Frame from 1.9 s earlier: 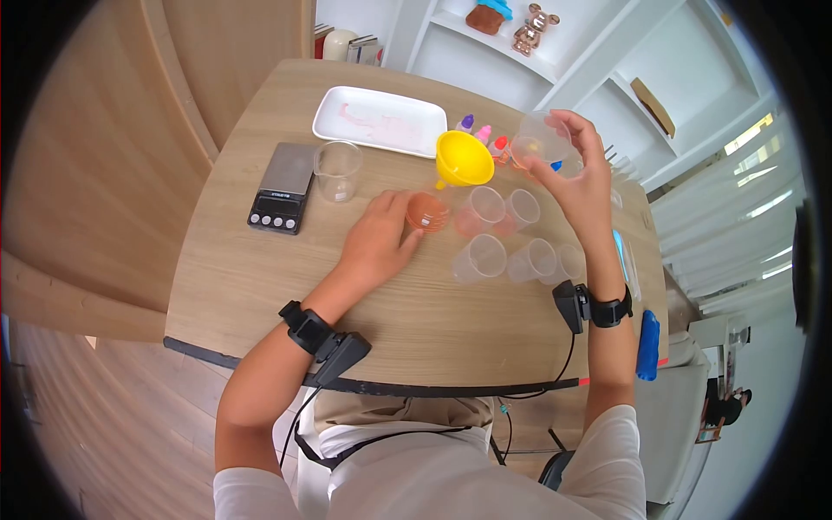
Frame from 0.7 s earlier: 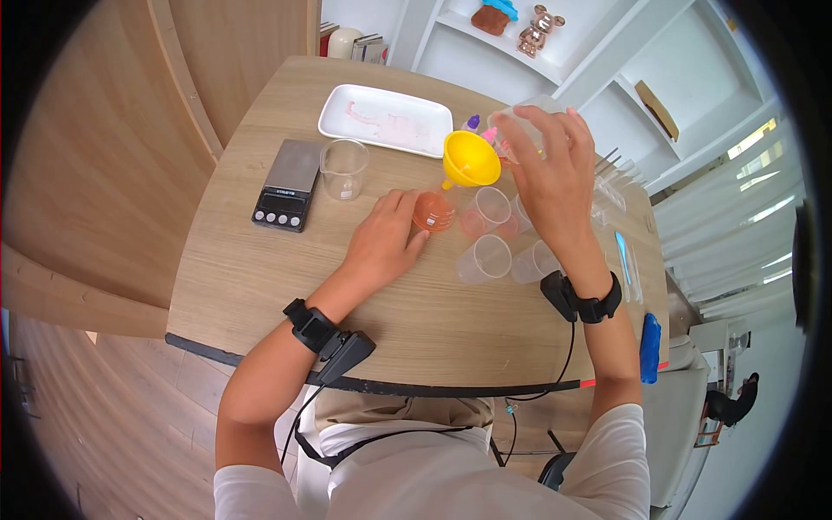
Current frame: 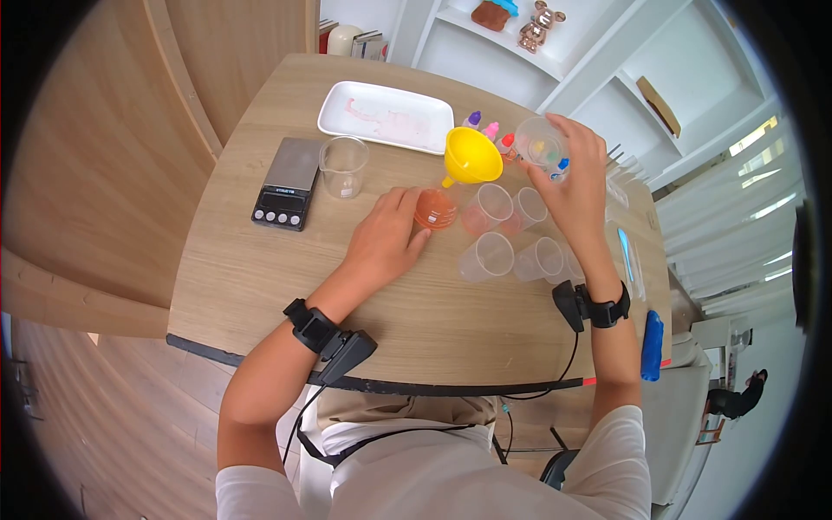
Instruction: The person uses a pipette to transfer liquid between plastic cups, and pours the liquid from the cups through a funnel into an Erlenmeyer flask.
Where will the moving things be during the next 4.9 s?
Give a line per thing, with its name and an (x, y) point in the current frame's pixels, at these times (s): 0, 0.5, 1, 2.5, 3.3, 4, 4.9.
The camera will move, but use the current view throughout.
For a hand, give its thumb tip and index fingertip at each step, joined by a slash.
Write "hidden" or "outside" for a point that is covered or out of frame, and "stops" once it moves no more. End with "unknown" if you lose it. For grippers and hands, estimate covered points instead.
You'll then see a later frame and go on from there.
clear plastic cup: (541, 146) (558, 178) (567, 192) (534, 166) (532, 168) (553, 215) (553, 215)
right hand: (533, 162)/(549, 118) (552, 190)/(570, 156) (560, 202)/(577, 174) (519, 179)/(527, 139) (518, 182)/(524, 146) (605, 175)/(599, 182) (574, 206)/(569, 215)

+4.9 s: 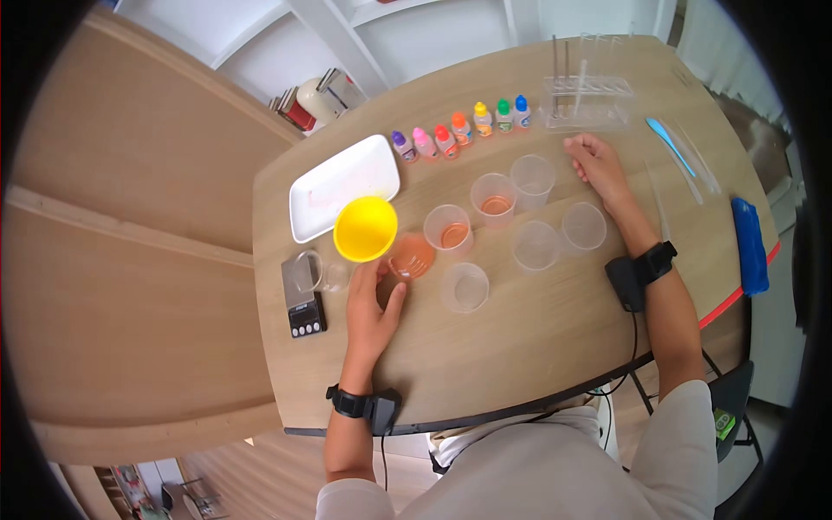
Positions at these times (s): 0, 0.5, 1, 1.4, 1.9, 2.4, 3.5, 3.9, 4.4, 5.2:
right hand: (565, 140)/(567, 153) (561, 145)/(563, 156) (560, 144)/(563, 154) (562, 144)/(565, 155) (563, 148)/(564, 157) (562, 152)/(563, 159) (566, 153)/(565, 159) (566, 154)/(565, 158) (572, 145)/(567, 145) (516, 198)/(505, 150)

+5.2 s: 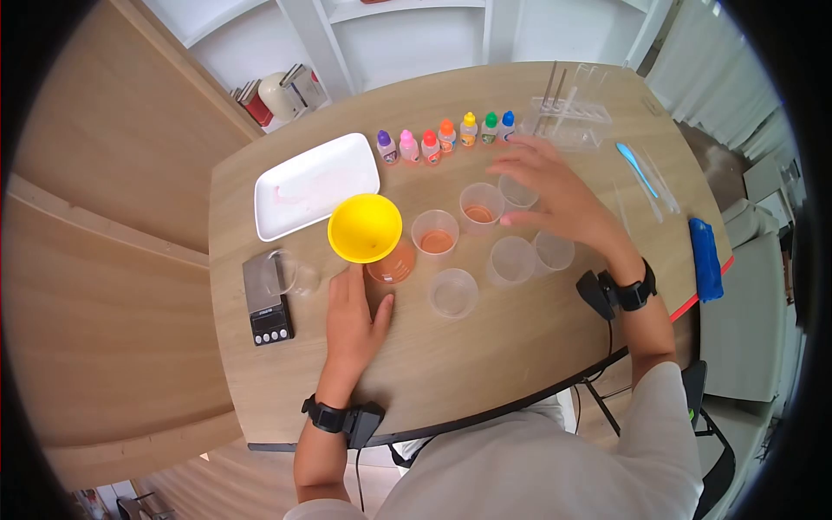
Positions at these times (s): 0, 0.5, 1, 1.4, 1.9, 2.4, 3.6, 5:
clear plastic cup: (481, 207) (481, 205) (484, 170) (427, 159) (369, 194) (349, 198) hidden (411, 251)
clear plastic cup: (435, 234) (435, 234) (435, 234) (435, 234) (435, 234) (435, 234) (433, 236) (343, 194)
left hand: (386, 298)/(361, 257) (389, 301)/(362, 254) (386, 298)/(363, 256) (379, 292)/(366, 267) (391, 303)/(396, 285) (395, 305)/(400, 282) (399, 306)/(397, 277) (402, 311)/(397, 276)
right hand: (507, 209)/(498, 162) (494, 227)/(471, 186) (492, 195)/(481, 137) (431, 189)/(416, 135) (380, 197)/(354, 189) (385, 204)/(333, 215) (459, 248)/(417, 208) (383, 187)/(328, 194)

